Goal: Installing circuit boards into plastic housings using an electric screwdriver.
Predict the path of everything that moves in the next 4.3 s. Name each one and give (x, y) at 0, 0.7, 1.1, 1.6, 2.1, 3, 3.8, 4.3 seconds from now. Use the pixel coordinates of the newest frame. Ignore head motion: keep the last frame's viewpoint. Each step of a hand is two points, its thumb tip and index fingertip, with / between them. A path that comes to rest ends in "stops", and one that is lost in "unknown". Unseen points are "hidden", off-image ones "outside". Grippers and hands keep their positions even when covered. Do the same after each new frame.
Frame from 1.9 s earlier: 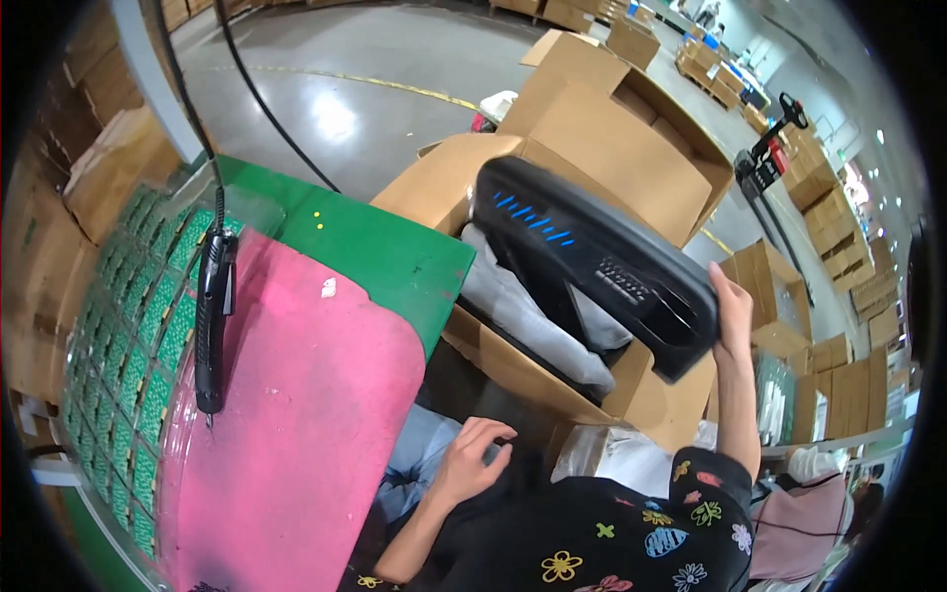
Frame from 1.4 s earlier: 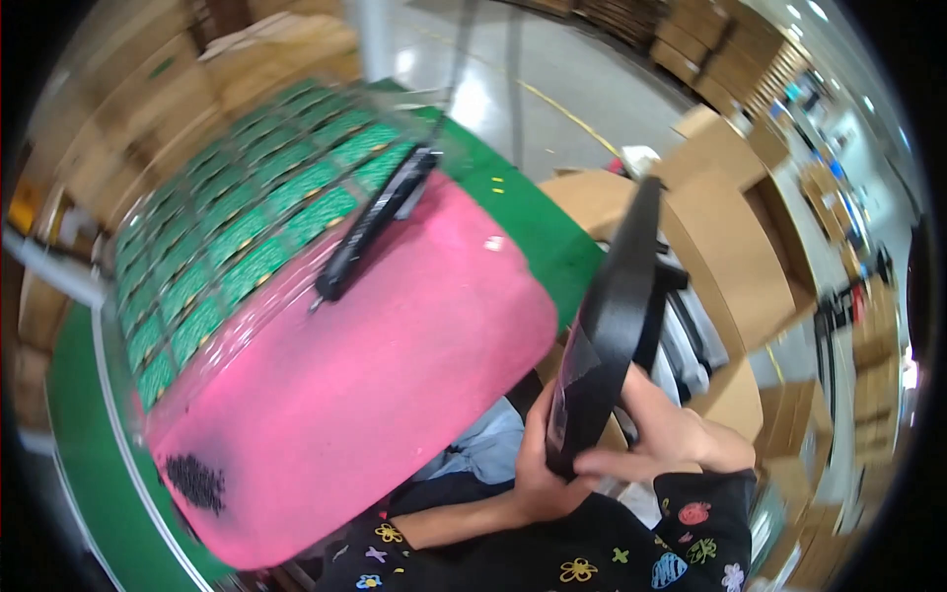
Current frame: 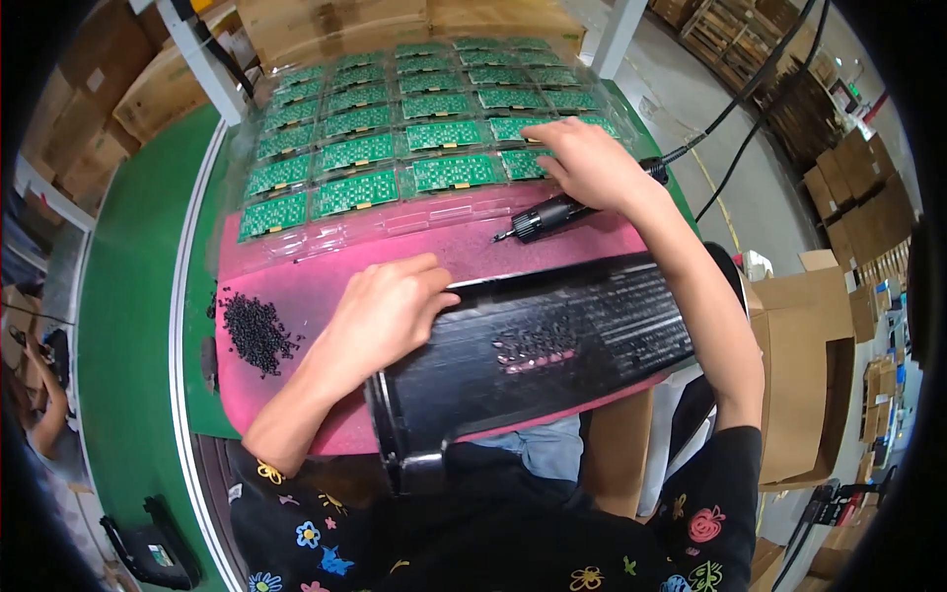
black plastic housing: (555, 343) (477, 335) stops
green circuit board: (527, 163) (486, 219) (448, 274) (489, 315) (486, 322) (483, 323) stops
black electric screwdriver: (577, 206) (577, 206) (577, 206) (577, 206) (577, 206) (577, 206) (610, 195) (536, 158)
left hand: (449, 301)/(433, 293) (333, 236)/(344, 203) (407, 315)/(402, 238) (449, 354)/(459, 286) (441, 364)/(448, 309) (450, 360)/(449, 309) (302, 324)/(293, 290) (274, 279)/(278, 283)
right hand: (545, 158)/(532, 132) (449, 242)/(462, 235) (490, 279)/(481, 231) (547, 338)/(539, 273) (543, 342)/(529, 288) (550, 340)/(535, 288) (659, 169)/(658, 147) (520, 99)/(555, 68)

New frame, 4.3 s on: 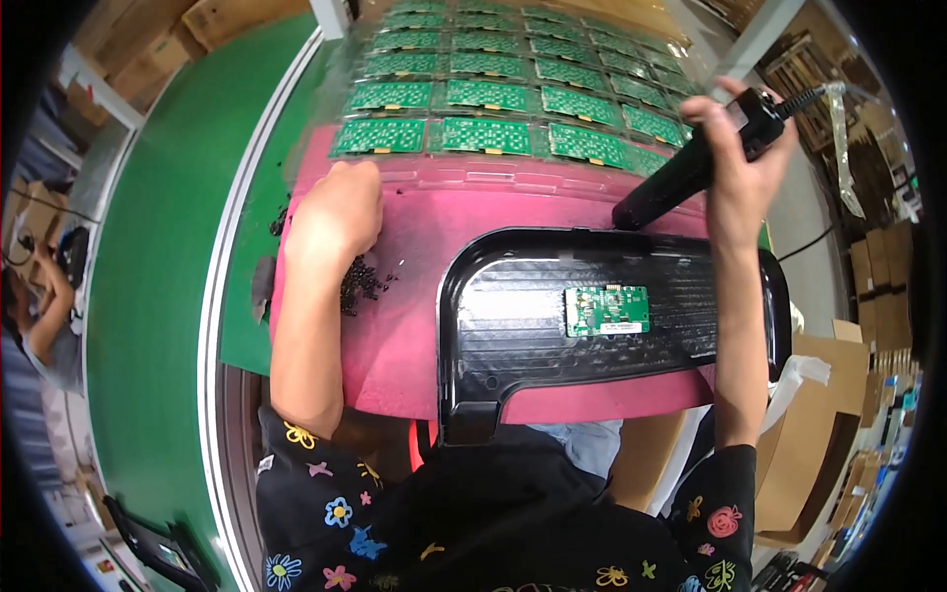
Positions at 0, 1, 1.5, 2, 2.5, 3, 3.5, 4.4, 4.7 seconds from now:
black electric screwdriver: (695, 163) (748, 249) (743, 257) (739, 263) (738, 277) (748, 280) (774, 234) (764, 244) (765, 240)
left hand: (363, 205)/(364, 211) (571, 265)/(580, 246) (576, 266)/(582, 248) (579, 271)/(581, 249) (582, 279)/(587, 266) (594, 298)/(593, 279) (563, 305)/(575, 292) (523, 318)/(572, 303) (519, 315)/(575, 306)
right hand: (710, 105)/(736, 89) (850, 255)/(819, 172) (861, 282)/(843, 216) (857, 302)/(846, 234) (853, 323)/(845, 238) (853, 340)/(831, 236) (831, 231)/(774, 191) (788, 326)/(749, 244) (772, 275)/(730, 211)

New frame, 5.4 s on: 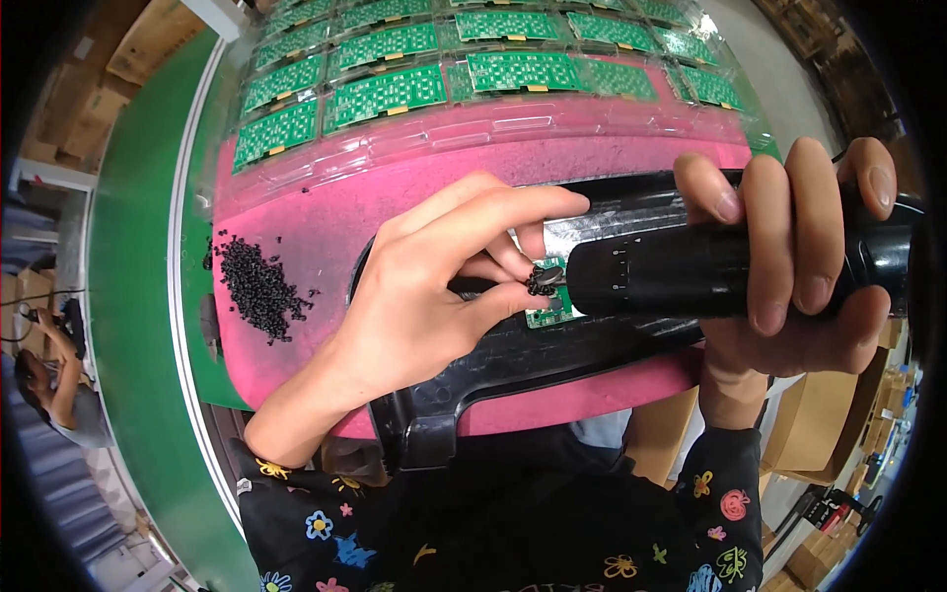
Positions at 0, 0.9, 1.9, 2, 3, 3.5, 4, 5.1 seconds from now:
black electric screwdriver: (732, 269) (711, 218) (729, 257) (732, 263) (740, 268) (726, 259) (708, 318) (759, 314)
left hand: (525, 290)/(576, 213) (496, 254)/(529, 198) (541, 306)/(597, 232) (542, 311)/(598, 236) (547, 304)/(588, 229) (525, 248)/(540, 193) (507, 258)/(519, 232) (545, 316)/(573, 261)
right hand: (866, 321)/(859, 172) (719, 229)/(709, 119) (869, 229)/(836, 169) (875, 242)/(844, 177) (885, 290)/(849, 190) (734, 317)/(698, 190) (590, 437)/(622, 306) (874, 445)/(880, 276)

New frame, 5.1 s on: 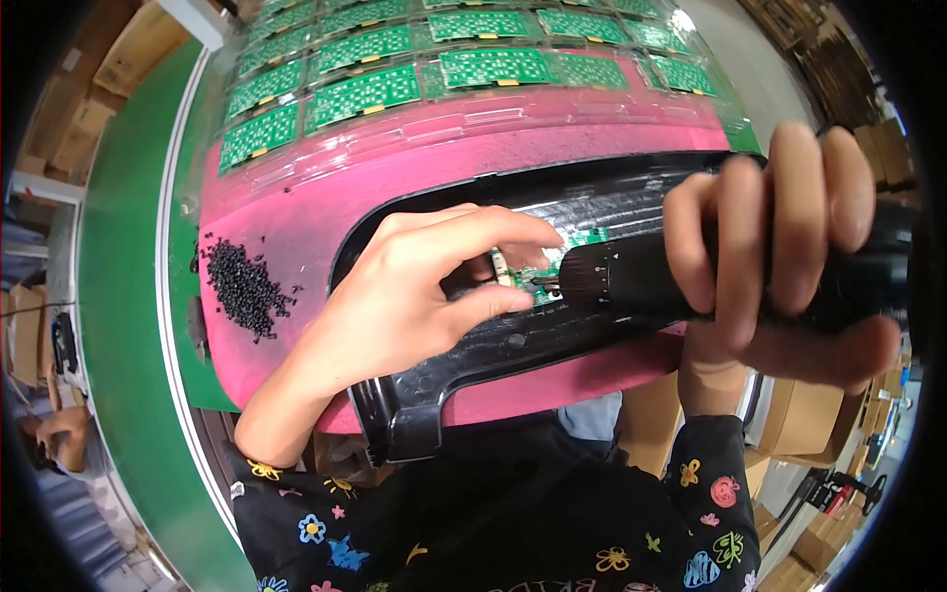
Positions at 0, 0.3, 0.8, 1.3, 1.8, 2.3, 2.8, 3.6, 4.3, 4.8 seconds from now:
black plastic housing: (555, 289) (555, 289) (555, 289) (555, 289) (555, 289) (625, 231) (663, 227) (91, 324) (126, 455) (126, 455)
black plastic housing: hidden hidden hidden hidden hidden hidden hidden (733, 334) (813, 392) (828, 310)
green circuit board: (545, 269) (545, 269) (545, 269) (545, 269) (545, 269) (493, 240) (499, 247) hidden hidden hidden
black electric screwdriver: (732, 269) (780, 241) (784, 224) (784, 204) (691, 98) (693, 111) stops
white foam wrapping strip: (795, 325) (795, 325) (795, 325) (795, 325) (795, 325) (777, 320) (773, 341) (744, 408) hidden hidden
left hand: (520, 300)/(544, 242) (487, 313)/(519, 227) (488, 316)/(517, 240) (488, 316)/(516, 243) (473, 218)/(472, 167) (390, 193)/(393, 176) (267, 208)/(300, 150) (103, 405)/(101, 390) (89, 317)/(70, 299) unknown
right hand: (876, 383)/(851, 207) (898, 355)/(851, 208) (871, 379)/(807, 210) (898, 303)/(802, 178) (747, 72)/(748, 64) (814, 312)/(820, 301) (804, 340)/(806, 327) (706, 372)/(730, 369) (826, 425)/(828, 429) (868, 384)/(865, 365)

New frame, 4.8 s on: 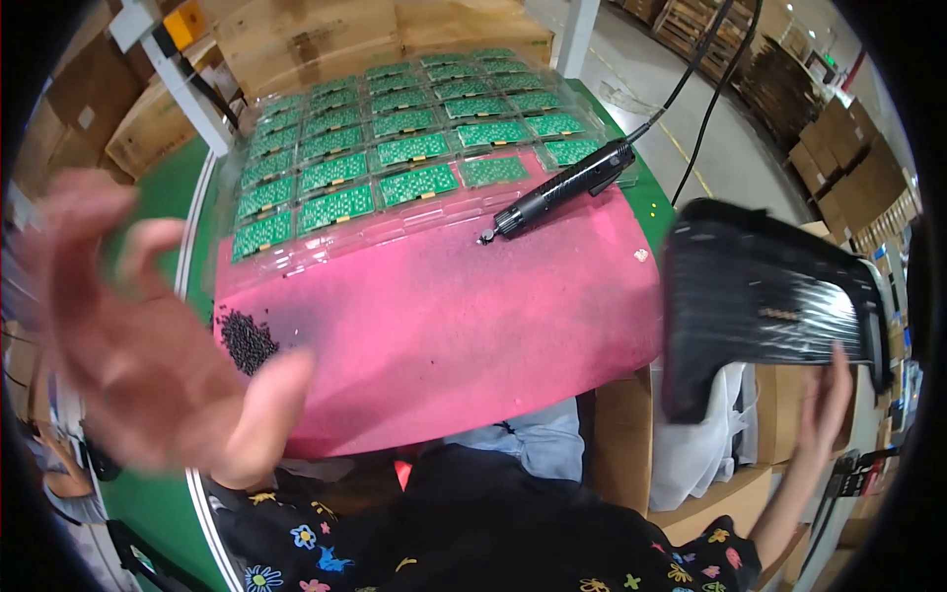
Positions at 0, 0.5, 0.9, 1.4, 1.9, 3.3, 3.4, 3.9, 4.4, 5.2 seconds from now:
black plastic housing: (769, 303) (499, 295) (444, 321) (444, 321) (491, 323) (491, 331) stops
green circuit board: (417, 184) (417, 184) (417, 184) (417, 184) (413, 187) (460, 306) (463, 315) (464, 328) (457, 325) (440, 321)
black electric screwdriver: (565, 188) (565, 188) (565, 188) (565, 188) (565, 188) (565, 188) (565, 188) (565, 188) (565, 188) (588, 185)
right hand: (835, 348)/(827, 334) (601, 396)/(592, 367) (549, 488)/(507, 509) outside (458, 184)/(429, 152) (511, 322)/(497, 252) (512, 329)/(498, 268) (514, 341)/(497, 286) (513, 338)/(499, 283) (611, 153)/(617, 128)

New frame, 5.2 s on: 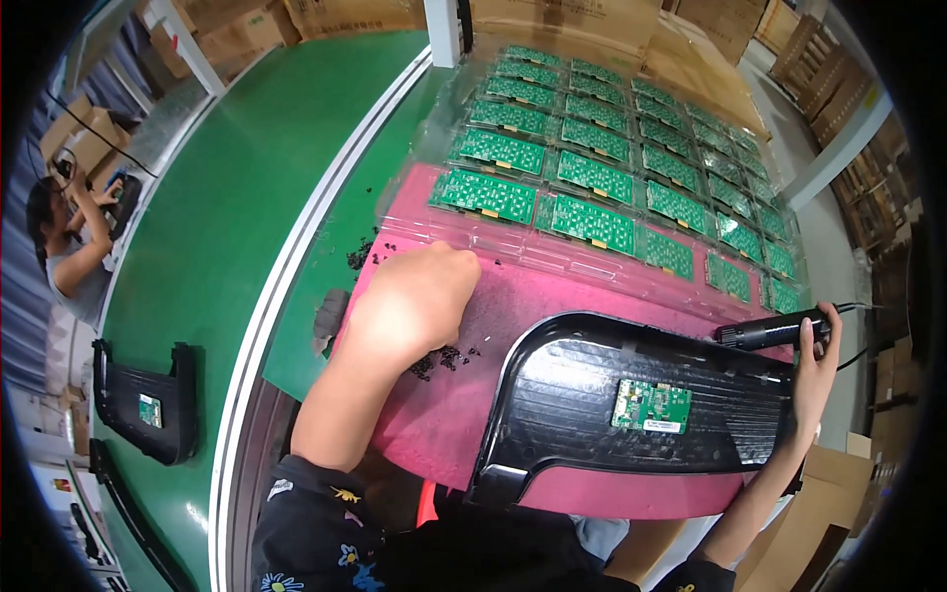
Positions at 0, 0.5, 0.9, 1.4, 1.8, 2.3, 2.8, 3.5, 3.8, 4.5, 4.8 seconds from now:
black electric screwdriver: (772, 330) (809, 303) (778, 392) (791, 411) (788, 421) (796, 430) (809, 400) (806, 389) (806, 380) (806, 432) (794, 427)
left hand: (444, 323)/(449, 294) (493, 279)/(496, 273) (635, 386)/(649, 373) (631, 382)/(638, 368) (634, 386)/(641, 374) (622, 389)/(631, 380) (578, 392)/(623, 386) (587, 399)/(629, 392) (584, 397)/(626, 392) (620, 405)/(648, 376) (630, 405)/(653, 361)
right hand: (809, 324)/(822, 304) (843, 288)/(827, 247) (844, 384)/(831, 356) (850, 440)/(851, 408) (836, 468)/(847, 428) (836, 486)/(847, 442) (831, 410)/(824, 376) (827, 390)/(818, 356) (805, 383)/(796, 352) (878, 459)/(864, 413) (866, 464)/(851, 417)

